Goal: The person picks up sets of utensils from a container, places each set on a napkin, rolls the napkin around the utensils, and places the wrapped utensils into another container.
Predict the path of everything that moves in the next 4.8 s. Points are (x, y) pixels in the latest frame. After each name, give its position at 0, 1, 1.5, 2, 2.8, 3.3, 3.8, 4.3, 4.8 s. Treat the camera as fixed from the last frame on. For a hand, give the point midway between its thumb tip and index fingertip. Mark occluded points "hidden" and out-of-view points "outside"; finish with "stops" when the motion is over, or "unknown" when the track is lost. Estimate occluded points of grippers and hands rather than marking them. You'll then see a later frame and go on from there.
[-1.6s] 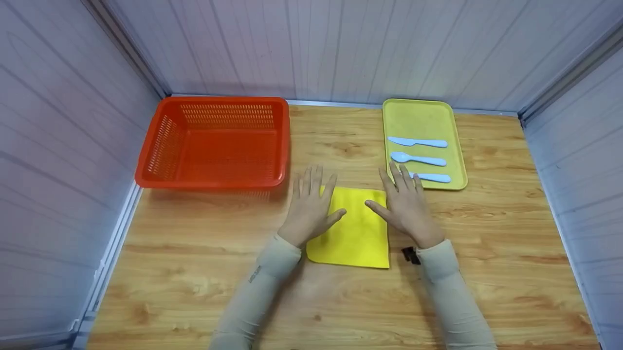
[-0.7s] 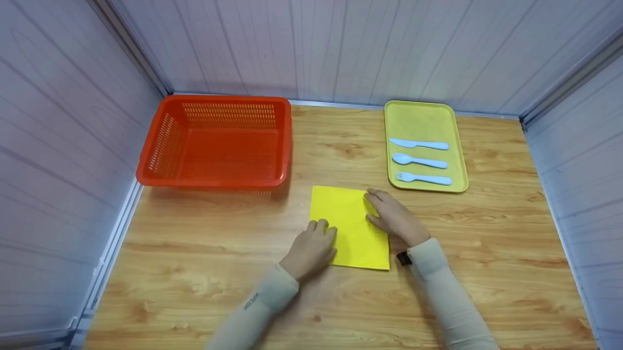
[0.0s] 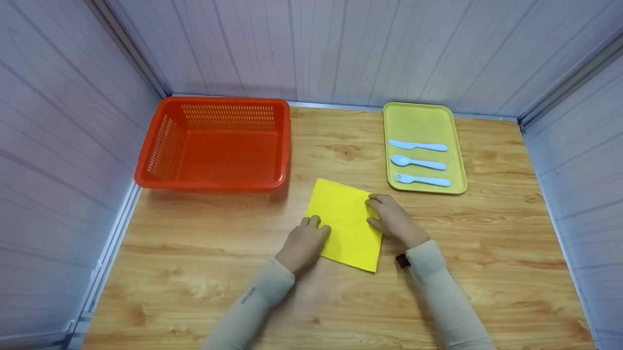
yellow napkin: (348, 225) (344, 210) stops
light blue plastic fork: (422, 180) (422, 180) (422, 180) (422, 180) (422, 180) (413, 179) (415, 179) (416, 178) (406, 166)
left hand: (317, 233) (312, 211) (315, 203) (317, 201) (335, 198) (378, 193) (388, 192) (387, 191) (348, 188)
right hand: (364, 208) (369, 210) (368, 209) (368, 208) (379, 197) (411, 180) (414, 178) (414, 176) (401, 164)

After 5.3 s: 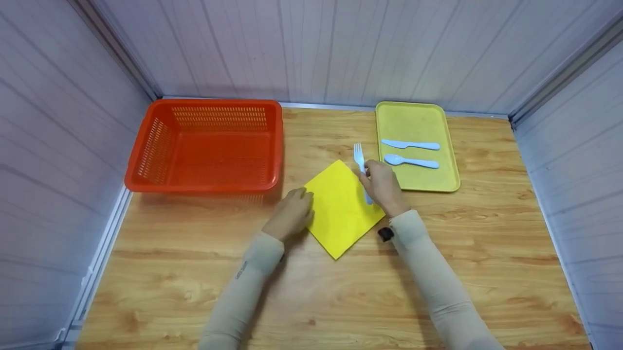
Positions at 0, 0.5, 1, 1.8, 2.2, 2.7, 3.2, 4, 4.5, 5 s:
light blue plastic fork: (363, 173) (339, 181) (333, 184) stops
light blue plastic spoon: (412, 161) (412, 161) (412, 161) (412, 161) (412, 161) (412, 161) (412, 161) (409, 161) (399, 157) (376, 164)
left hand: (308, 200) (309, 207) (308, 207) (308, 208) (308, 207) (332, 196) (371, 188) (388, 192) (390, 187) (360, 191)
right hand: (358, 169) (336, 177) (330, 181) (329, 184) (328, 182) (350, 172) (391, 162) (404, 159) (396, 154) (371, 164)

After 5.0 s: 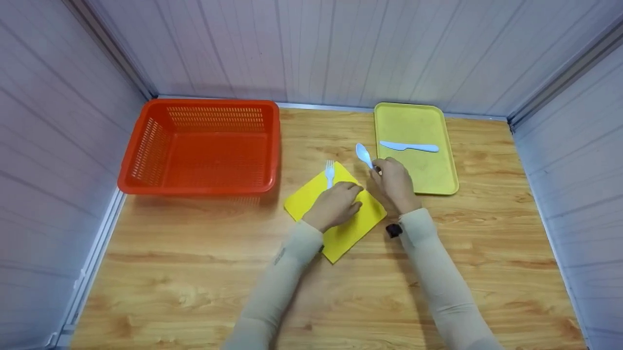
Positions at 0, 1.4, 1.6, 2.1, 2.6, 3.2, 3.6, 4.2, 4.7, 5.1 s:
light blue plastic spoon: (374, 167) (339, 188) stops
left hand: (358, 194) (313, 209) (313, 209) (312, 210) (313, 208) (328, 199) (356, 194) (388, 195) stops
right hand: (368, 167) (337, 183) (336, 183) (335, 182) (336, 181) (352, 173) (387, 157) (410, 146) stops

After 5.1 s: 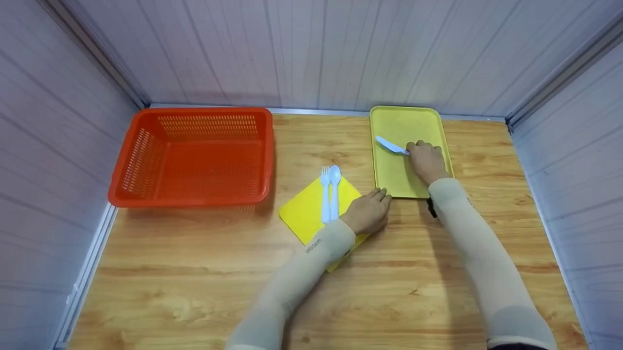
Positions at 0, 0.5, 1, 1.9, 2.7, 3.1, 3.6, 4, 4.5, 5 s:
light blue plastic knife: (404, 152) (387, 162) (361, 184) (344, 196) (338, 197) stops
left hand: (385, 202) (360, 201) (319, 209) (311, 217) (310, 219) (310, 219) (304, 233) (304, 234) (300, 227) (301, 220)
right hand: (406, 150) (388, 165) (359, 187) (345, 197) (340, 196) (341, 199) (345, 235) (346, 236) (349, 235) (356, 220)

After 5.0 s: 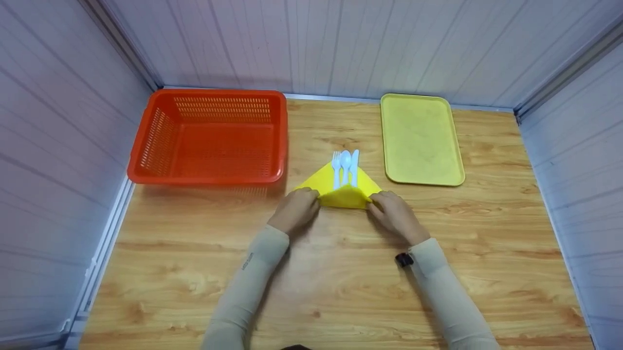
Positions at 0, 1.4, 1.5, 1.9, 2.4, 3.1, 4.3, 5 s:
left hand: (313, 201) (310, 188) (313, 187) (343, 198) (348, 200) stops
right hand: (366, 203) (368, 197) (368, 195) (354, 193) (354, 192) (357, 190) (365, 192) (367, 192)

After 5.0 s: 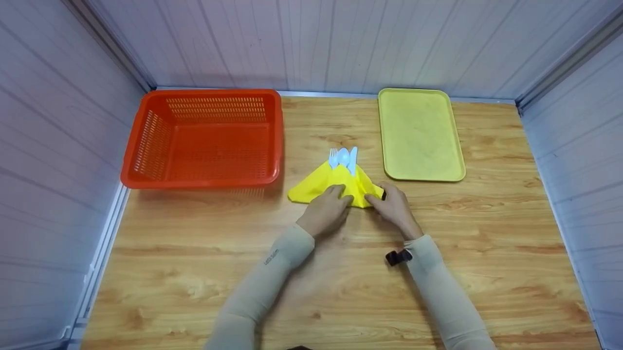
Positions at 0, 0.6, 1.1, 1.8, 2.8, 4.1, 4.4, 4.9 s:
left hand: (347, 202) (347, 202) (346, 202) (343, 204) (326, 204) (314, 199) (301, 188) (309, 192)
right hand: (365, 191) (358, 188) (352, 184) (350, 182) (338, 195) (327, 193) stops

